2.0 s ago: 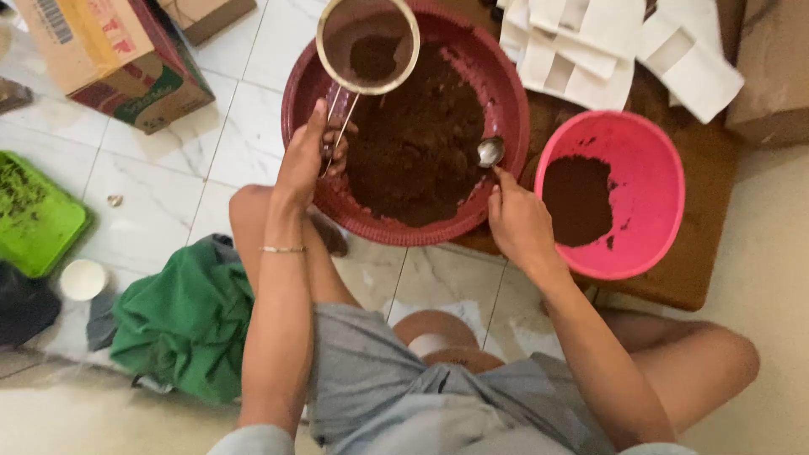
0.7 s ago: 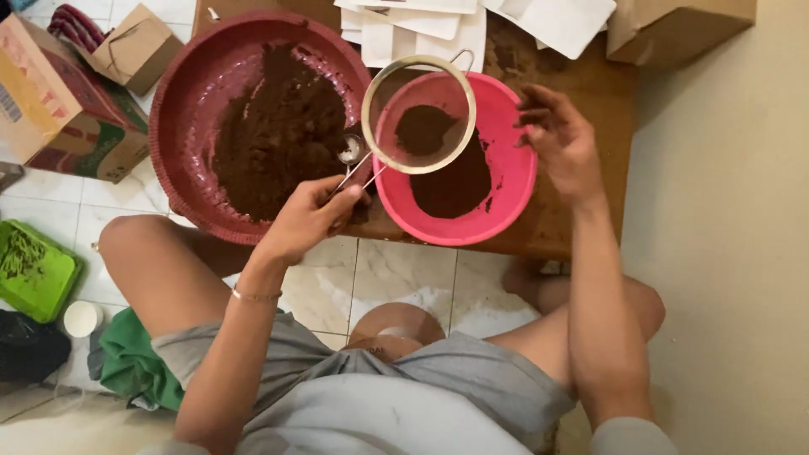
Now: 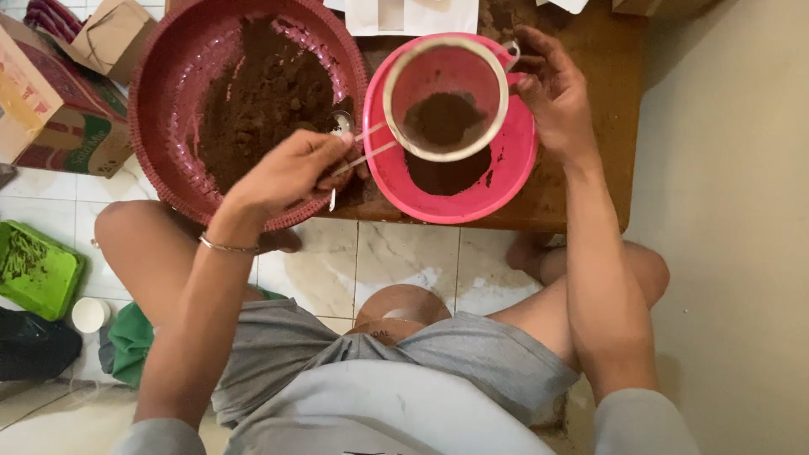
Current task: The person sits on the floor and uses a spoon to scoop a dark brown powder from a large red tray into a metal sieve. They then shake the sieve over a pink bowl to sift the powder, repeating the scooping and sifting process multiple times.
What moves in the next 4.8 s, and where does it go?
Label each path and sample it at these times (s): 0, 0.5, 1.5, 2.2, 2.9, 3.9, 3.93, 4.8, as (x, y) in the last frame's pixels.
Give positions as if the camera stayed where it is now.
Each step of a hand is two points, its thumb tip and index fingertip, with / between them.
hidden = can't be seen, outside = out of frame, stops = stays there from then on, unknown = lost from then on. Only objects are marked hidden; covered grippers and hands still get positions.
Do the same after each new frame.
metal sieve: (445, 99) (443, 91) (424, 104) (409, 89) (411, 102) (426, 100) (426, 95) (414, 95)
left hand: (348, 139)/(343, 180) (341, 126)/(329, 169) (318, 135)/(319, 178) (305, 126)/(304, 171) (308, 135)/(293, 175) (333, 147)/(324, 123) (333, 144)/(323, 120) (313, 141)/(305, 120)
right hand: (518, 87)/(518, 32) (520, 79)/(516, 24) (502, 82)/(493, 29) (490, 92)/(487, 32) (482, 80)/(476, 63) (498, 76)/(500, 39) (499, 77)/(500, 38) (494, 83)/(495, 36)

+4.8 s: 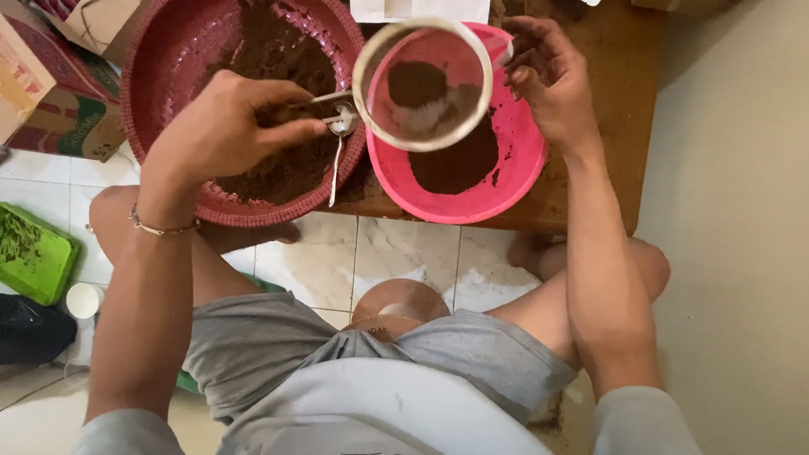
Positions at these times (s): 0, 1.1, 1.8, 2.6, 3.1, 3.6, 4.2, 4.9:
metal sieve: (422, 85) (425, 64) (453, 71) (480, 60) (495, 58) (509, 63) (513, 44) (517, 72)
left hand: (318, 130)/(310, 108) (315, 112)/(313, 90) (336, 107)/(331, 78) (367, 101)/(363, 76) (379, 100)/(380, 76) (393, 102)/(390, 83) (398, 90)/(396, 67) (395, 111)/(395, 95)
right hand: (506, 73)/(508, 24) (517, 69)/(516, 21) (536, 66)/(536, 13) (572, 58)/(567, 13) (588, 54)/(580, 11) (608, 53)/(594, 16) (615, 51)/(591, 35) (621, 48)/(594, 33)

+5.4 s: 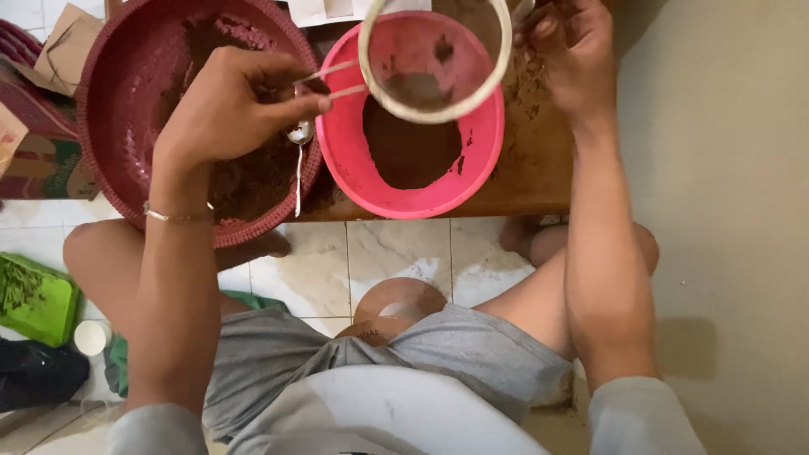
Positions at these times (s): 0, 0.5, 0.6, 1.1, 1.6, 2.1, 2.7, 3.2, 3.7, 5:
metal sieve: (435, 48) (437, 68) (432, 55) (438, 67) (195, 73) (163, 89) (167, 92) (185, 94) (192, 100) (116, 79)
metal spoon: (301, 157) (301, 157) (301, 157) (301, 157) (301, 157) (326, 170) (297, 170) (229, 109) (228, 95) (287, 66)
left hand: (319, 108)/(312, 93) (322, 124)/(324, 101) (322, 111)/(318, 85) (315, 125)/(318, 97) (169, 181)/(167, 169) (148, 176)/(146, 171) (146, 171)/(151, 171) (160, 169)/(160, 166) (161, 167)/(164, 166) (143, 164)/(124, 159)
right hand: (544, 27)/outside (536, 38)/outside (535, 28)/outside (537, 27)/(517, 2) (375, 202)/(357, 142) (334, 208)/(349, 184) (316, 200)/(315, 187) (261, 161)/(250, 133) (263, 137)/(248, 119) (314, 99)/(270, 59)

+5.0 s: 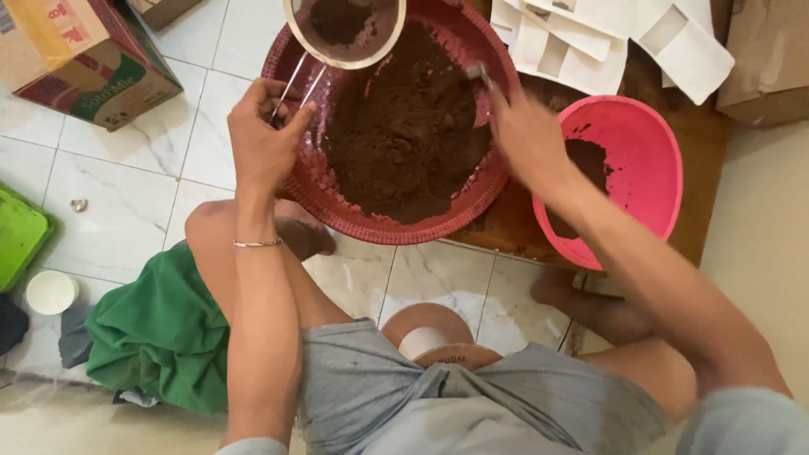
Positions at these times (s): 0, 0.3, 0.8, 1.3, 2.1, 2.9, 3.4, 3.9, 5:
metal sieve: (344, 19) (353, 20) (342, 18) (347, 22) (355, 24) (356, 24) (358, 27) (366, 32) (346, 21)
metal spoon: (485, 80) (486, 149) (487, 5) (474, 30) (466, 57) (474, 11) (452, 29) (485, 168) (428, 29)
right hand: (495, 117)/(486, 70) (502, 172)/(508, 171) (503, 34)/(500, 6) (502, 61)/(495, 37) (487, 75)/(473, 48) (498, 50)/(490, 15) (469, 62)/(461, 28) (507, 205)/(502, 170) (447, 48)/(440, 25)

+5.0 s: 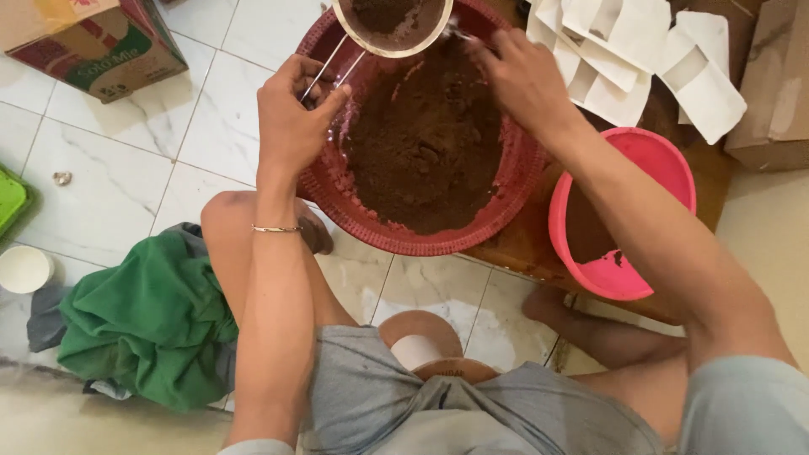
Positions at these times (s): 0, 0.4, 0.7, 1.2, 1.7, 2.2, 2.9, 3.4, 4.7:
metal sieve: (392, 15) (390, 14) (385, 9) (372, 6) (367, 9) stops
metal spoon: (461, 35) (510, 168) (487, 184) (448, 41) (411, 132) (405, 55) (439, 33) (413, 199) (396, 68)
left hand: (344, 92)/(330, 79) (343, 94)/(331, 77) (339, 91)/(328, 79) (330, 87)/(317, 75) stops
right hand: (478, 57)/(474, 34) (527, 199)/(520, 163) (524, 199)/(517, 182) (468, 79)/(466, 45) (463, 144)/(433, 127) (428, 72)/(397, 42) (456, 69)/(456, 32) (471, 199)/(432, 184) (414, 89)/(405, 66)

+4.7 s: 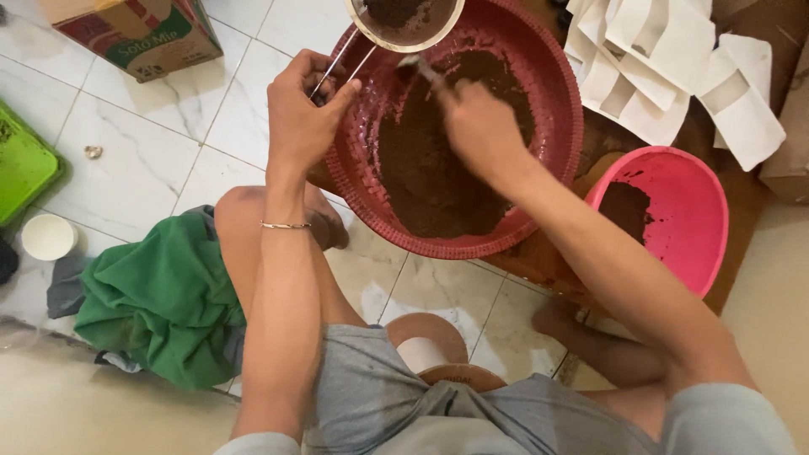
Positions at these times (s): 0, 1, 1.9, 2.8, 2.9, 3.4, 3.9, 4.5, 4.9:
metal sieve: (403, 13) (411, 16) (412, 17) (422, 4) (424, 7) (427, 16) stops
metal spoon: (426, 72) (410, 173) (424, 204) (499, 91) (491, 69) (506, 117) (469, 125) (527, 54) (510, 130)
left hand: (354, 87)/(342, 75) (360, 89)/(349, 77) (361, 91)/(349, 77) (372, 99)/(354, 85) (368, 96)/(357, 84) (370, 96)/(358, 77) (375, 91)/(364, 77) stops
right hand: (442, 94)/(436, 71) (468, 199)/(429, 171) (481, 223)/(449, 198) (512, 119)/(503, 96) (513, 105)/(508, 75) (535, 140)/(507, 112) (518, 153)/(492, 123) (552, 87)/(546, 57) (544, 162)/(530, 140)

